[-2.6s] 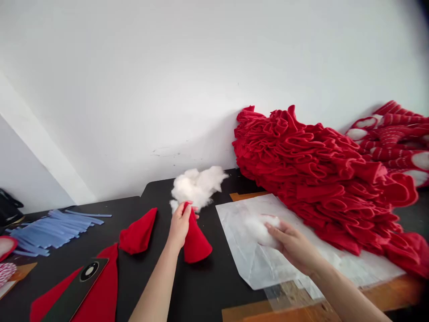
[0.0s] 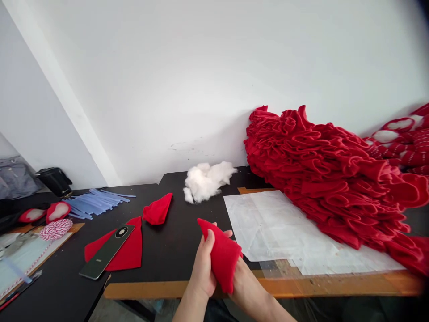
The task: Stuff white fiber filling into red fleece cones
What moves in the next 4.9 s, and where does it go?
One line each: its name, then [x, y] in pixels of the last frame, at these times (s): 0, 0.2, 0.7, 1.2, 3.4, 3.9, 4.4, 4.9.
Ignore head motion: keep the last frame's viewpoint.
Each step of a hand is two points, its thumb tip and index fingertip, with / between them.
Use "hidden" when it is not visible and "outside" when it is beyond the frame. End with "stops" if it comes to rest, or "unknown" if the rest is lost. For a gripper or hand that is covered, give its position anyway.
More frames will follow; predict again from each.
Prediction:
red fleece cone: [223, 255] [230, 257] [239, 251] [235, 255] outside outside hidden hidden
right hand: [209, 257]/[207, 236] [221, 271]/[220, 245] [243, 251]/[234, 241] [245, 256]/[237, 254] outside outside [255, 223]/[246, 212] [205, 201]/[197, 196]

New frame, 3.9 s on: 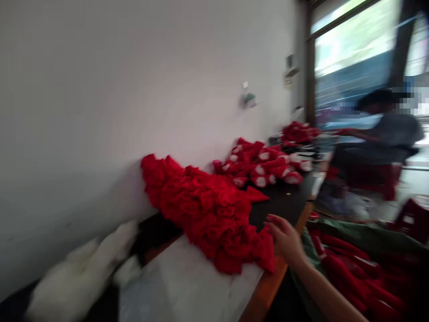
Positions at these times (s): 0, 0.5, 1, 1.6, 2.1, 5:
right hand: [273, 221]/[273, 218] outside/[139, 306] outside outside [136, 314]/[149, 303] outside

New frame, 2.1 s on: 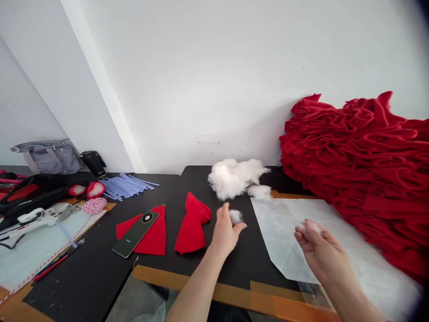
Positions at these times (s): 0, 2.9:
red fleece cone: [190, 229] [248, 288]
left hand: [242, 227]/[235, 213] [229, 242]/[233, 236]
right hand: [298, 225]/[301, 226] [247, 259]/[222, 241]

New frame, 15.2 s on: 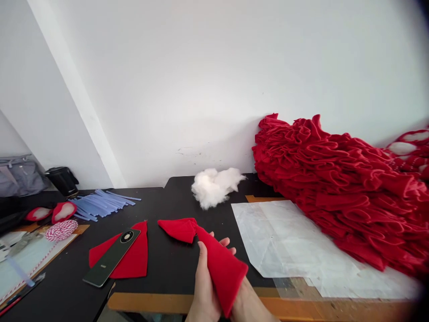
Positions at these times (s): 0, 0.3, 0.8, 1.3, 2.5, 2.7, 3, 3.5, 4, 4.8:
red fleece cone: [223, 268] [207, 244] [195, 194] [207, 196] [219, 241] [229, 247] [231, 242] [231, 246] [242, 253] [235, 254]
tuft of white fiber filling: hidden hidden hidden [215, 219] [228, 248] [241, 255] [231, 244] [233, 256] [242, 257] [236, 264]
left hand: [203, 240]/[215, 235] [195, 227]/[205, 229] [192, 181]/[201, 185] [206, 187]/[208, 191] [213, 223]/[228, 225] [221, 228]/[232, 231] [234, 248]/[223, 232] [230, 243]/[228, 237] [236, 255]/[232, 242] [229, 249]/[231, 245]

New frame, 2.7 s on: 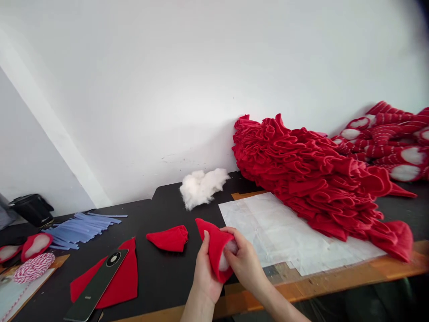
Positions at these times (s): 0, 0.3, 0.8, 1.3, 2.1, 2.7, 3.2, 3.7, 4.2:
red fleece cone: [217, 248] [217, 242] [218, 246] [228, 251] [222, 253] [226, 251] [224, 250] [233, 270] [222, 287]
tuft of white fiber filling: [228, 253] [217, 245] [220, 256] [229, 255] [224, 263] [226, 256] [224, 255] [235, 277] hidden
left hand: [207, 231]/[218, 232] [219, 248]/[209, 234] [216, 244]/[215, 238] [223, 254]/[219, 242] [217, 250]/[218, 246] [216, 253]/[213, 248] [216, 258]/[212, 246] [216, 269]/[213, 258] [223, 277]/[219, 262]
right hand: [228, 248]/[223, 229] [228, 245]/[220, 232] [223, 248]/[223, 242] [235, 239]/[230, 234] [231, 249]/[223, 241] [235, 244]/[226, 235] [236, 251]/[228, 241] [245, 263]/[240, 254] [251, 321]/[237, 288]

